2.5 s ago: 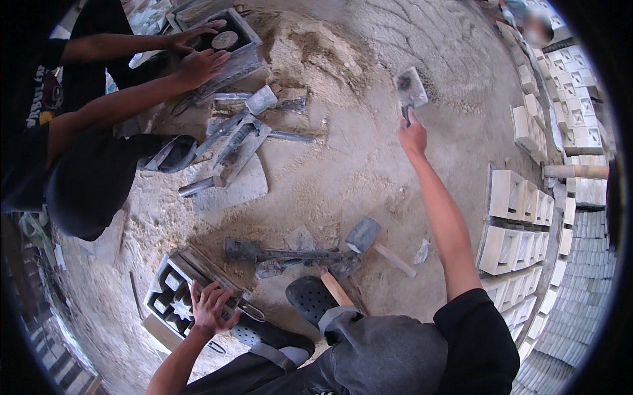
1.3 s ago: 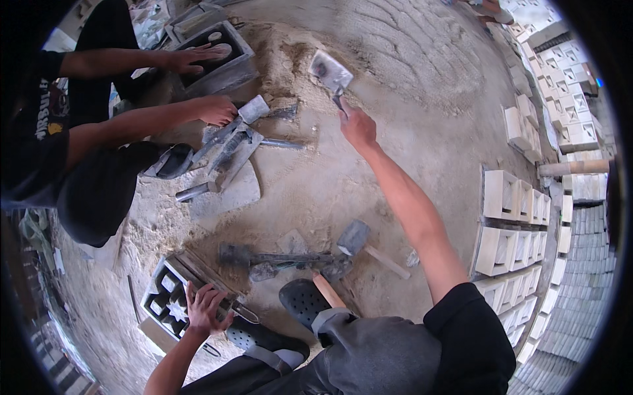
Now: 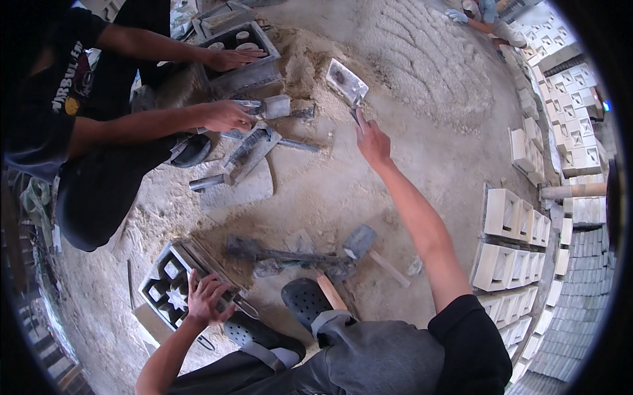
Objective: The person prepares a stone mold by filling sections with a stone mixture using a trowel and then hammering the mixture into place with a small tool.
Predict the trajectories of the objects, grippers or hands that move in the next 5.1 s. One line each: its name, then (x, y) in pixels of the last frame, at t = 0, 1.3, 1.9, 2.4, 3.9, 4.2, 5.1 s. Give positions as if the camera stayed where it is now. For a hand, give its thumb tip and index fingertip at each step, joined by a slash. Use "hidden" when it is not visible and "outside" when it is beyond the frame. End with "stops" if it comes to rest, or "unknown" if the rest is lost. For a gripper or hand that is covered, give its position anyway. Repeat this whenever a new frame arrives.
square-bladed trowel with dark handle: (348, 87) (367, 171) (345, 88) (348, 96) (351, 163) (293, 185) (193, 289)
left hand: (232, 305)/(227, 287) (233, 306)/(229, 288) (234, 309)/(230, 290) (233, 306)/(229, 288) (229, 329)/(210, 297) (233, 327)/(207, 301) (168, 325)/(148, 296)
right hand: (357, 129)/(359, 110) (382, 198)/(382, 190) (342, 87)/(343, 103) (347, 99)/(353, 99) (379, 201)/(379, 183) (343, 224)/(344, 201) (228, 300)/(225, 279)

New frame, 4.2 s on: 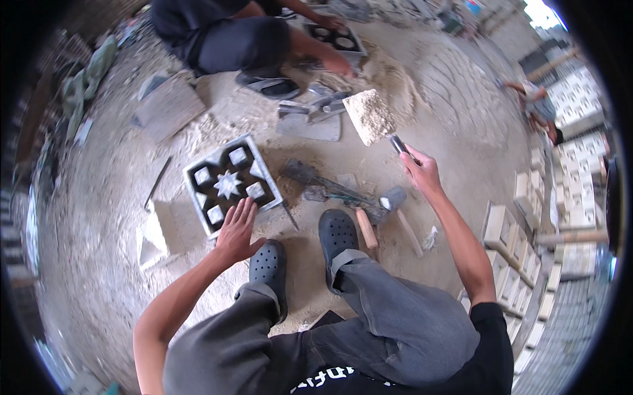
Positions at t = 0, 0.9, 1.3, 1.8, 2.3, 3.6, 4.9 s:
square-bladed trowel with dark handle: (376, 122) (255, 179) (250, 185) (243, 186) (233, 184) (239, 182) (235, 197)
left hand: (264, 241)/(254, 204) (211, 202)/(194, 178) (215, 190)/(202, 168) (209, 188)/(199, 169) (194, 179)/(194, 162) (198, 177)/(197, 161) (191, 217)/(195, 191)
right hand: (403, 155)/(403, 146) (295, 188)/(294, 176) (286, 192)/(284, 180) (276, 191)/(274, 180) (263, 186)/(262, 175) (273, 189)/(272, 177) (277, 200)/(270, 188)

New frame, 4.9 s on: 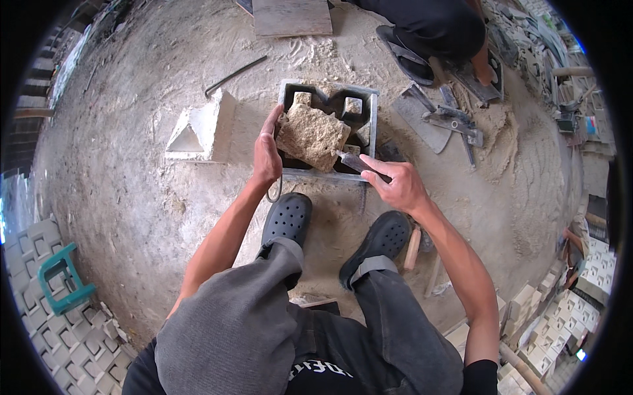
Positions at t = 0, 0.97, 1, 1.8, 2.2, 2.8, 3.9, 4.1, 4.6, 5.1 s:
square-bladed trowel with dark handle: (322, 142) (346, 117) (346, 118) (325, 137) (329, 140) (348, 139) (355, 91) (355, 83) (333, 82) (355, 88)
left hand: (263, 135)/(277, 106) (285, 105)/(280, 86) (287, 105)/(280, 86) (271, 132)/(280, 104) (283, 139)/(290, 110) (298, 142)/(304, 113) (308, 84)/(306, 74) (294, 78)/(299, 67) (278, 66)/(290, 70) (308, 90)/(299, 75)
right hand: (366, 175)/(365, 157) (388, 157)/(387, 139) (388, 158)/(387, 140) (373, 165)/(369, 148) (380, 168)/(374, 149) (398, 172)/(395, 153) (399, 124)/(395, 105) (396, 118)/(392, 101) (380, 118)/(373, 100) (399, 134)/(393, 116)

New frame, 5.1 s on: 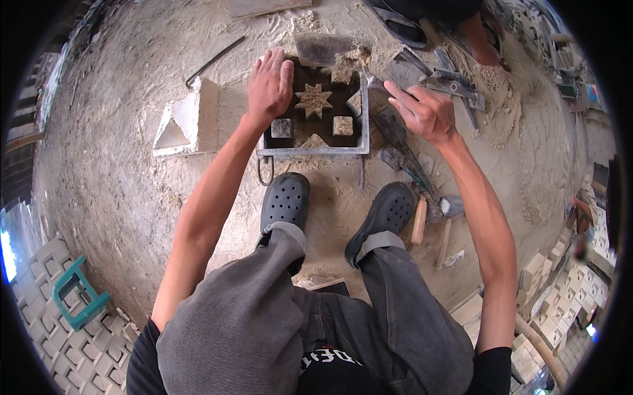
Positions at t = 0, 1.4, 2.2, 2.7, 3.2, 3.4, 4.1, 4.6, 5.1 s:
square-bladed trowel with dark handle: (340, 56) (341, 92) (348, 111) (413, 134) (485, 160) (486, 132) (478, 144) (403, 127) (403, 113)
left hand: (290, 64)/(280, 50) (338, 180)/(317, 136) (339, 194)/(349, 188) (341, 183)/(368, 156) (348, 172)/(357, 123) (343, 171)/(343, 117) (343, 161)/(322, 95) (368, 160)/(344, 90) (368, 157)/(342, 97)
right hand: (395, 101)/(386, 82) (405, 136)/(398, 115) (404, 160)/(394, 144) (434, 195)/(443, 176) (491, 182)/(490, 182) (493, 147)/(490, 149) (489, 184)/(489, 178) (462, 159)/(460, 141) (449, 156)/(448, 134)

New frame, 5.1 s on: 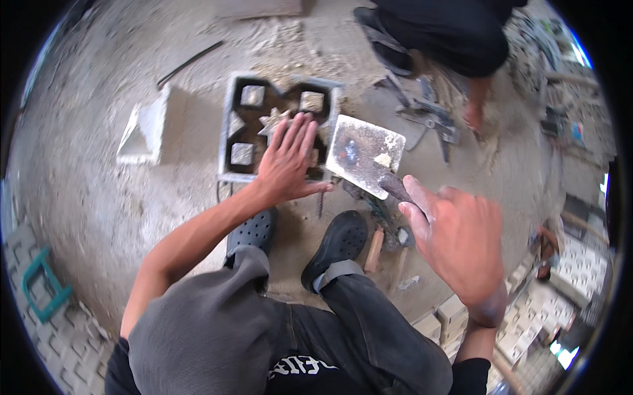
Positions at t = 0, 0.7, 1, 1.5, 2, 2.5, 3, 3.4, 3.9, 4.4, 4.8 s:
square-bladed trowel with dark handle: (369, 160) (449, 205) (463, 187) (482, 173) (457, 174) (376, 135) (354, 120) (354, 139) (313, 108) (261, 76) (397, 142)
left hand: (329, 187)/(310, 122) (318, 189)/(319, 135) (309, 187)/(292, 130) unknown
right hand: (410, 212)/(413, 187) (454, 226)/(451, 228) (467, 203)/(460, 206) (484, 182)/(481, 186) (457, 214)/(454, 210) (424, 178)/(428, 165) (407, 128)/(413, 114) (402, 156)/(409, 139) (366, 132)/(374, 116) (296, 119)/(301, 94) (431, 196)/(441, 181)

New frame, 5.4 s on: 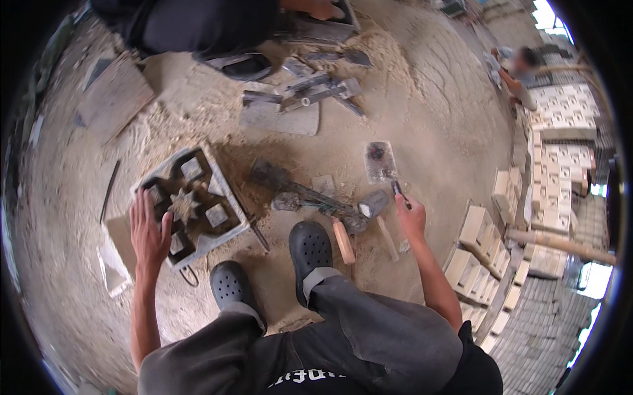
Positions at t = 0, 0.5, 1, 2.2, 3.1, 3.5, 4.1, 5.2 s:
square-bladed trowel with dark handle: (383, 167) (387, 111) (394, 81) (208, 179) (157, 253) (170, 237) (191, 227) (222, 174)
left hand: (167, 215)/(145, 190) (200, 236)/(170, 205) (201, 229)/(162, 200) (123, 217)/(138, 178) (204, 264)/(156, 226) (175, 243)/(164, 229) (169, 240)/(156, 229) (207, 231)/(166, 202)
right hand: (397, 194)/(399, 196) (402, 128)/(401, 136) (401, 90)/(406, 97) (269, 171)/(262, 154) (187, 242)/(187, 231) (205, 238)/(202, 215) (238, 230)/(228, 206) (282, 181)/(280, 156)

